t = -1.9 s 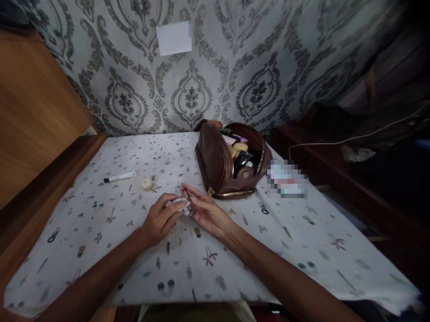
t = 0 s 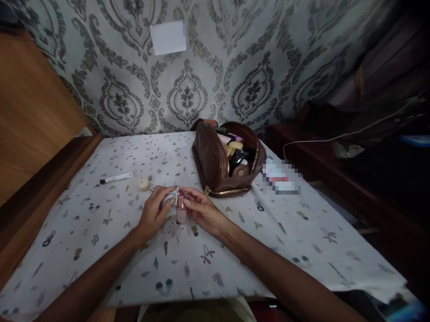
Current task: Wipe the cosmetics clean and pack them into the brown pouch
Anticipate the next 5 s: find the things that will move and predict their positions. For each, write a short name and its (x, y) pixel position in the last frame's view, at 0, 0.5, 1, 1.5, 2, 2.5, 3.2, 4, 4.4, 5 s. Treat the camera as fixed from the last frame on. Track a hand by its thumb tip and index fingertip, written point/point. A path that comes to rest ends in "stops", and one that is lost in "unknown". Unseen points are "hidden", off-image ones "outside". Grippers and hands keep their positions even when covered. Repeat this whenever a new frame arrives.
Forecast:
white wipe: (171, 198) (174, 225) (192, 191) (222, 155) (218, 156) (219, 154) (218, 149) (223, 147) (229, 156) (228, 152)
pink lip gloss tube with red cap: (181, 209) (189, 196) (245, 178) (268, 128) (247, 136) (251, 132) (254, 131) (249, 134) (257, 132) (254, 134)
left hand: (172, 199)/(177, 189) (185, 209)/(187, 208) (207, 182)/(194, 195) (217, 153)/(236, 146) (214, 152)/(229, 147) (214, 152)/(233, 148) (218, 147)/(231, 151) (227, 148)/(233, 153) (223, 155)/(243, 154) (226, 151)/(240, 154)
right hand: (183, 201)/(179, 190) (188, 196)/(192, 187) (248, 179)/(252, 168) (275, 124)/(278, 117) (248, 134)/(247, 128) (254, 129)/(251, 123) (256, 129)/(256, 122) (250, 134)/(249, 126) (259, 130)/(258, 123) (257, 132)/(256, 124)

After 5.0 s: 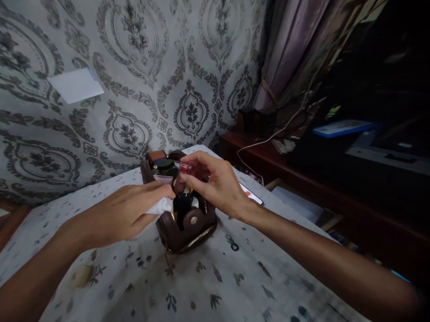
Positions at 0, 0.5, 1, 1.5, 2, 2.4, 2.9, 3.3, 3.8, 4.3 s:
white wipe: (161, 207) (155, 211) (156, 209) (156, 208) (146, 205) (149, 205) (146, 210) (139, 219) (126, 263) (124, 305)
pink lip gloss tube with red cap: (181, 177) (172, 185) hidden hidden hidden hidden hidden hidden hidden hidden
left hand: (157, 208)/(178, 203) (153, 207)/(175, 203) (151, 207)/(172, 204) (151, 209)/(176, 187) (152, 201)/(157, 190) (157, 200)/(161, 191) (156, 207)/(157, 193) (147, 217)/(148, 200) (135, 254)/(141, 238) (128, 306)/(136, 300)
right hand: (183, 175)/(180, 166) (174, 185)/(169, 182) (173, 188)/(170, 191) (180, 188)/(174, 189) (186, 192)/(177, 193) (183, 191)/(176, 195) (189, 215)/(179, 203) (187, 210)/(177, 204) (187, 216)/(179, 210) (162, 286)/(158, 294)

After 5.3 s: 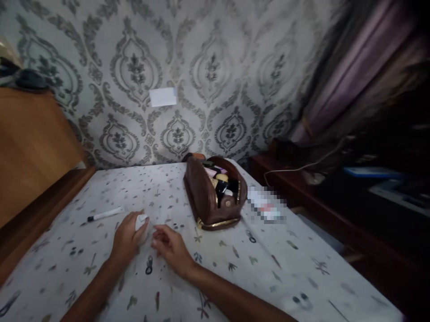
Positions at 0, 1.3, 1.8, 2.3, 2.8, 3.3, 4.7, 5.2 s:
white wipe: (141, 222) (165, 227) (169, 234) (170, 229) (168, 228) (166, 233) (164, 221) (184, 216)
small cream jar with yellow lid: hidden (177, 224) (178, 227) (178, 223) (174, 226) (172, 226) (181, 214) (199, 211)
left hand: (147, 219)/(146, 217) (174, 218)/(173, 215) (176, 228)/(175, 220) (176, 219)/(175, 214) (177, 218)/(173, 221) (166, 211)/(171, 214) (177, 227)/(171, 215) (194, 206)/(193, 207)
right hand: (150, 242)/(151, 230) (179, 227)/(177, 224) (182, 222)/(179, 226) (175, 230)/(176, 219) (181, 237)/(171, 226) (172, 230)/(172, 223) (193, 211)/(181, 209) (210, 210)/(197, 204)

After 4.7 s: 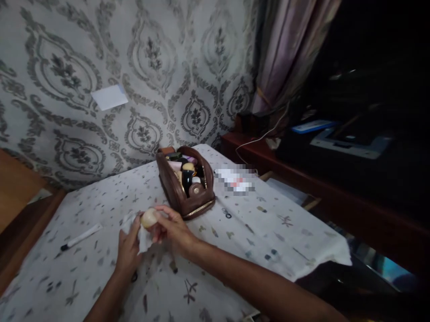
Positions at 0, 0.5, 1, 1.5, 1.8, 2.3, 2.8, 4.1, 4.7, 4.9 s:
white wipe: (136, 230) (148, 221) (154, 212) (184, 182) (183, 181) (184, 180) (184, 180) (185, 181) (183, 176) (156, 167)
small cream jar with yellow lid: (149, 218) (162, 210) (175, 208) (211, 172) (205, 154) (193, 161) stops
left hand: (149, 232)/(145, 221) (154, 208)/(159, 207) (163, 205)/(165, 201) (192, 178)/(197, 165) (193, 177)/(197, 167) (192, 179)/(196, 170) (192, 178)/(194, 172) (191, 179)/(191, 175) (189, 173)/(191, 165) (165, 156)/(167, 159)
right hand: (153, 213)/(150, 213) (163, 209)/(159, 205) (180, 206)/(179, 201) (211, 173)/(208, 164) (203, 156)/(204, 148) (194, 162)/(191, 158) (193, 163)/(193, 161) (193, 166)/(194, 165) (194, 164)/(196, 165) (195, 163)/(198, 167)

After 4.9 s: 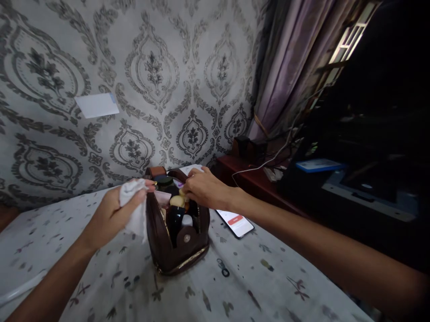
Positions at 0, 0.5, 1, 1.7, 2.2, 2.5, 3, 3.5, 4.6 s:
white wipe: (134, 200) (100, 234) (48, 303) outside outside stops
left hand: (147, 189)/(153, 187) (116, 228)/(121, 235) (67, 270)/(76, 280) (24, 302)/(46, 303) (28, 307)/(47, 308) unknown
right hand: (188, 193)/(191, 198) (186, 195)/(188, 201) (187, 194)/(178, 192) (190, 188)/(182, 175) (188, 192)/(184, 190) (189, 195)/(180, 192) (188, 195)/(178, 194) (187, 196)/(178, 192) (188, 200)/(178, 186)

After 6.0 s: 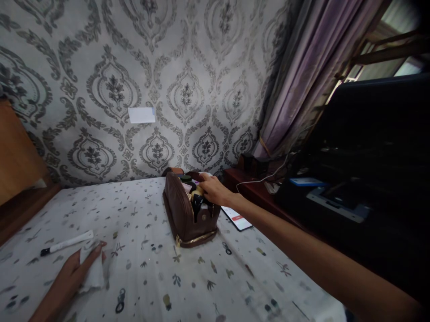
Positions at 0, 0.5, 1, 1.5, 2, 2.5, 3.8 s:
white wipe: (93, 266) (126, 236) (172, 210) (171, 210) (161, 218) (46, 240) (137, 254)
slim white tube with black cap: (68, 242) (68, 242) (68, 242) (68, 242) (68, 242) (71, 241) (149, 255)
left hand: (104, 244)/(104, 249) (137, 224)/(136, 231) (175, 201)/(175, 194) (175, 201)/(174, 194) (164, 207)/(163, 200) (52, 244)/(62, 231) (148, 241)/(136, 218)
right hand: (207, 193)/(201, 192) (205, 193)/(194, 187) (201, 193)/(192, 182) (202, 194)/(193, 187) (204, 186)/(195, 182) (185, 232)/(179, 226) (141, 267)/(141, 264)

